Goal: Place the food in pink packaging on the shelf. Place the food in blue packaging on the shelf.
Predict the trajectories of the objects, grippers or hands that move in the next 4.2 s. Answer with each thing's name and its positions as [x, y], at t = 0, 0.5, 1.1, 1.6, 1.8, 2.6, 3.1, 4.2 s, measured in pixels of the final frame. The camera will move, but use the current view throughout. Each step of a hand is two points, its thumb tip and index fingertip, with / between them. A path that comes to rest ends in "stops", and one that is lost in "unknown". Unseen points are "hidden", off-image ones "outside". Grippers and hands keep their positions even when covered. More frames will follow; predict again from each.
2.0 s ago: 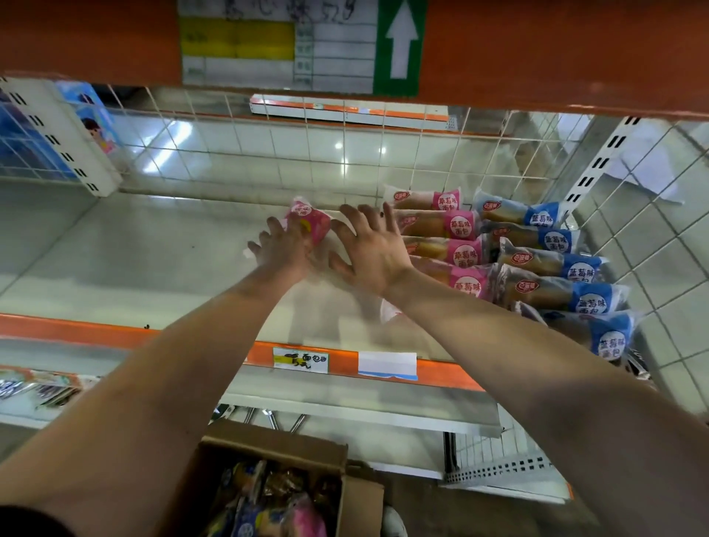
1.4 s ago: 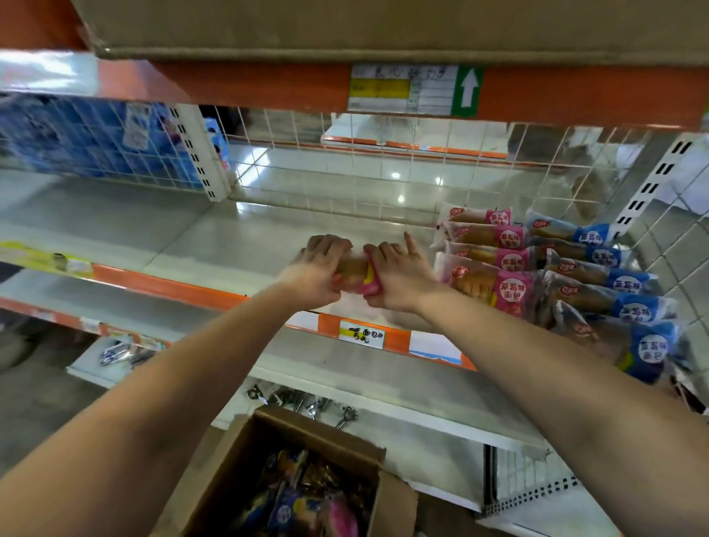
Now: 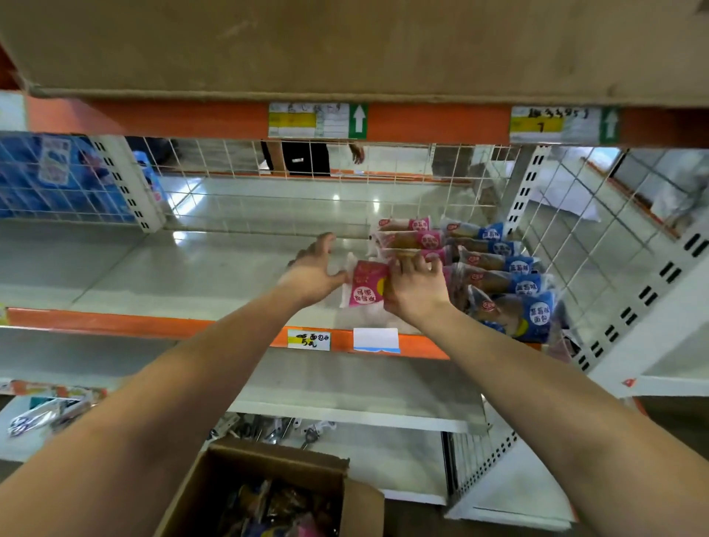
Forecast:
pink bread packet: [388, 285] [422, 308] [414, 307] stops
left hand: [350, 273]/[333, 234] [354, 308]/[347, 280] [342, 299]/[334, 271] [176, 378]/[162, 353] [149, 474]/[132, 450] outside outside/[230, 527] outside
right hand: [391, 300]/[401, 263] [428, 317]/[422, 272] [373, 285]/[368, 248] [198, 352]/[204, 330] [163, 413]/[177, 397] [233, 526]/[232, 503] [260, 529]/[252, 502] [239, 529]/[229, 482]

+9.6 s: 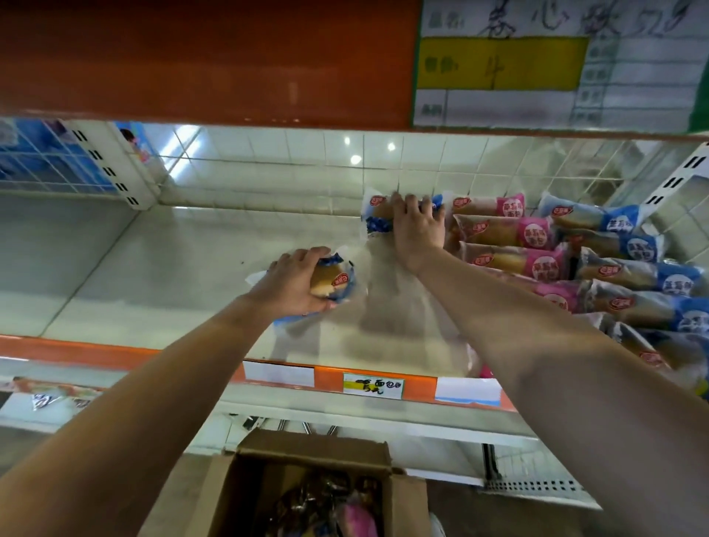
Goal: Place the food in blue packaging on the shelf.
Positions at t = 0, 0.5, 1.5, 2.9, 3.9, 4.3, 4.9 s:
blue bread packet: [312, 283] [319, 283] [376, 243] [374, 264] [396, 241] stops
left hand: [335, 306]/[327, 250] [322, 307]/[311, 251] [395, 265]/[385, 247] [362, 280]/[352, 272] [345, 293]/[338, 272] [344, 292]/[339, 270] [334, 307]/[326, 274]
right hand: [395, 237]/[399, 190] [364, 238]/[361, 182] [373, 301]/[417, 217] [378, 305]/[376, 236] [386, 262]/[384, 223] [389, 258]/[384, 219] [359, 296]/[339, 248]

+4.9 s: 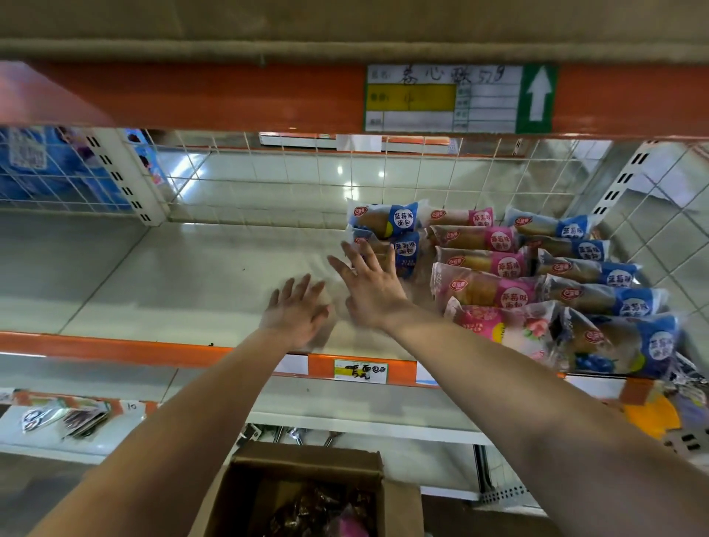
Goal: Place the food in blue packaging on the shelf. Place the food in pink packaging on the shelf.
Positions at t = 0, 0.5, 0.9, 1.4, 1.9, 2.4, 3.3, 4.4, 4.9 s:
blue bread packet: hidden outside outside outside outside outside [318, 521] [198, 449] [75, 327]
left hand: [326, 304]/[320, 277] [259, 332]/[244, 320] [203, 471]/[194, 455] outside outside outside outside outside/[152, 528] outside
right hand: [348, 293]/[330, 252] [277, 302]/[278, 276] [187, 430]/[199, 418] [270, 533]/[265, 514] outside/[300, 530] outside [328, 536]/[300, 496] [206, 462]/[171, 414] [88, 349]/[66, 276]

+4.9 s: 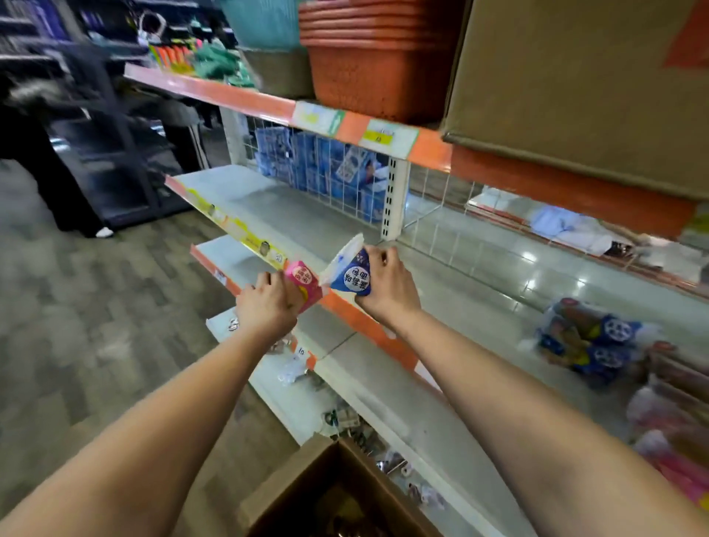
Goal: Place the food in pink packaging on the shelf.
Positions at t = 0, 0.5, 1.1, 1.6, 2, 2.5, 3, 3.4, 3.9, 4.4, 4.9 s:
blue bread packet: [362, 278] [459, 278] [544, 389] [538, 394] [540, 396] [556, 406] [561, 389] [525, 381] [503, 371] [558, 351] [586, 361]
pink bread packet: [288, 291] [385, 269] [480, 348] [479, 355] [488, 351] [511, 349] stops
left hand: [295, 301]/[277, 280] [384, 287]/[377, 248] [481, 364]/[468, 325] [484, 389]/[460, 332] [492, 361]/[486, 313] [562, 415]/[546, 367] [596, 447]/[580, 416] [514, 408]/[514, 360] [481, 387]/[483, 326] [506, 364]/[516, 310] [536, 370]/[540, 324]
right hand: [354, 294]/[366, 248] [448, 290]/[457, 245] [523, 398]/[547, 354] [503, 391]/[532, 357] [548, 373]/[549, 333] [563, 383]/[553, 339] [613, 378]/[612, 333] [542, 383]/[534, 336] [502, 397]/[520, 351] [550, 374]/[546, 319] [569, 374]/[578, 332]

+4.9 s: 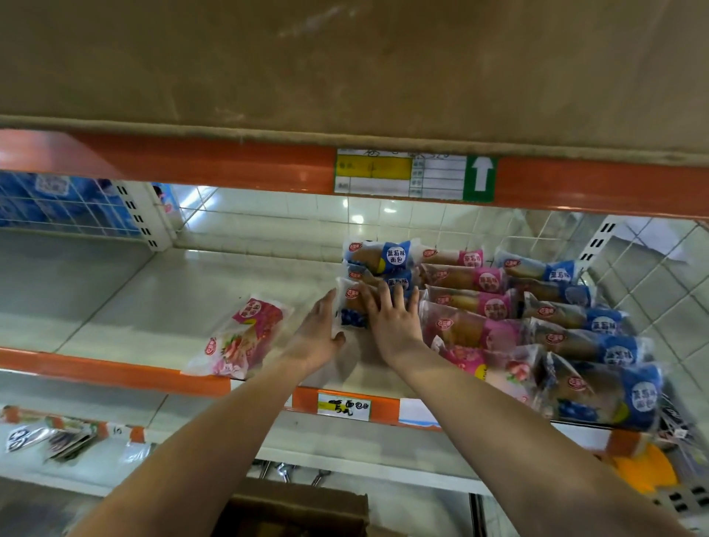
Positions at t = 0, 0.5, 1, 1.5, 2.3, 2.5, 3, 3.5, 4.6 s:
pink bread packet: [239, 338] [245, 332] [259, 341] [293, 312] [352, 349] [354, 340] [334, 350] [361, 343] [329, 376]
left hand: [344, 329]/[333, 283] [263, 348]/[225, 304] [252, 353]/[253, 291] [291, 330]/[271, 308] [331, 365]/[330, 345] [315, 325]/[313, 319] [351, 297]/[349, 283] [325, 286]/[310, 281] [337, 333]/[349, 314]
right hand: [372, 317]/[364, 276] [314, 327]/[306, 276] [275, 360]/[261, 292] [304, 333]/[316, 272] [365, 370]/[351, 306] [361, 369]/[369, 302] [369, 370]/[320, 347] [377, 372]/[364, 321] [380, 406]/[351, 350]

